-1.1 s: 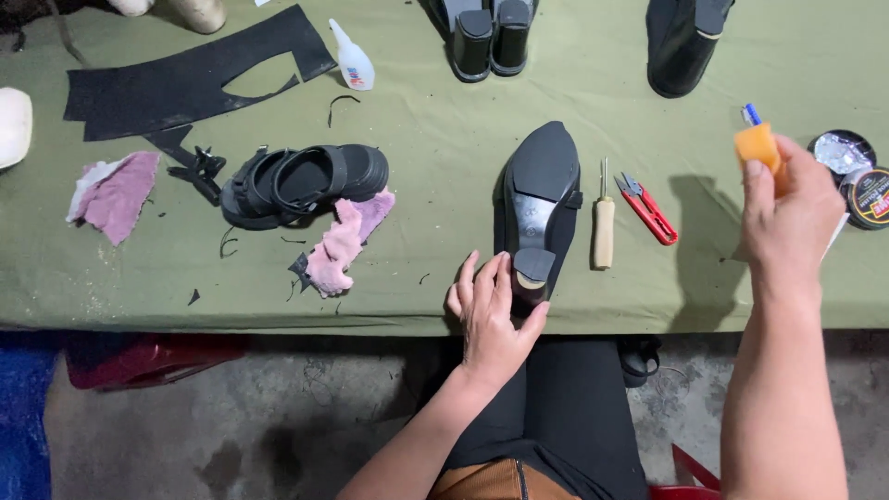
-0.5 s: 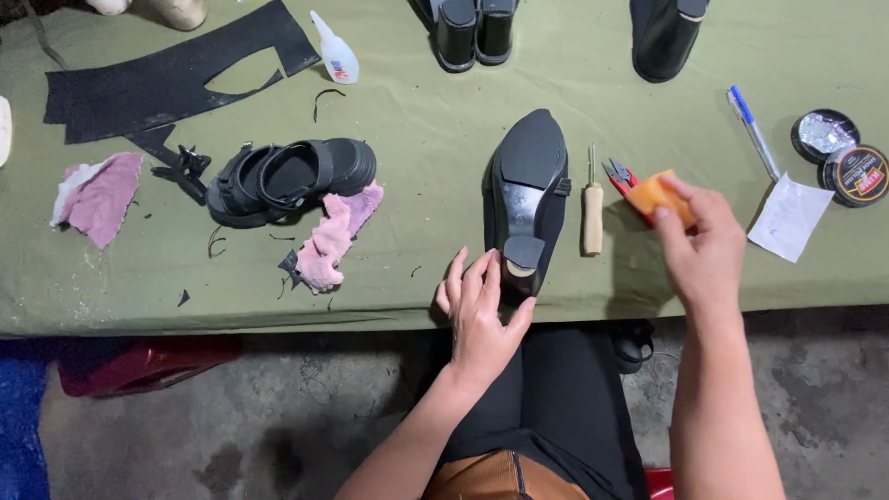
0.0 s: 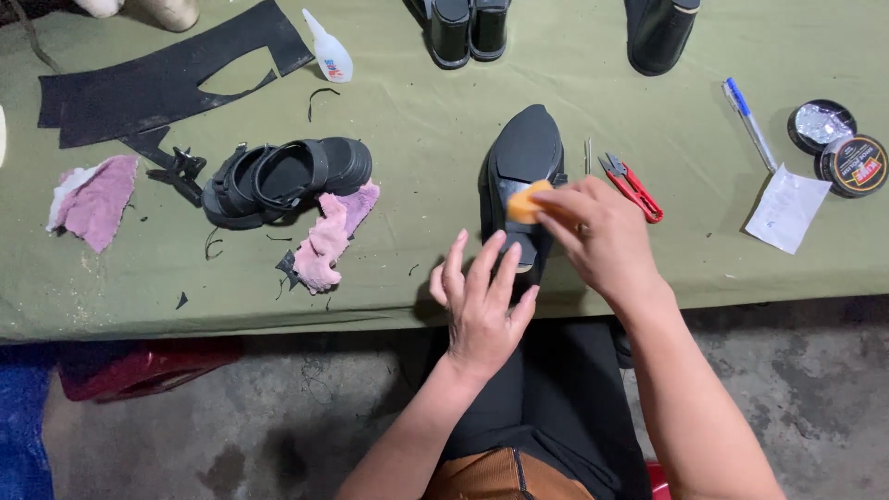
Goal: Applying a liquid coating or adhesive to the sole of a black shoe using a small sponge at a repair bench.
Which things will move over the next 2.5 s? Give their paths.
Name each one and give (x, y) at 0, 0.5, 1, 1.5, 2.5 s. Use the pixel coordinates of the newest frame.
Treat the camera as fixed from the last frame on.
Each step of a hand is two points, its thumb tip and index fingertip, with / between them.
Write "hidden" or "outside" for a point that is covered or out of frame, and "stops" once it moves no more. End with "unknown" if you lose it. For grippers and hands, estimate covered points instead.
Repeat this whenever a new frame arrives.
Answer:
small orange sponge: (531, 203) (530, 214) (536, 212) (524, 207) (550, 202)
left hand: (536, 283)/(518, 247) (528, 280)/(519, 249) (525, 278)/(516, 249) (524, 281)/(516, 252) (517, 288)/(510, 257)
right hand: (540, 216)/(534, 200) (547, 220)/(543, 215) (547, 217)/(541, 209) (535, 214)/(532, 201) (554, 208)/(552, 193)

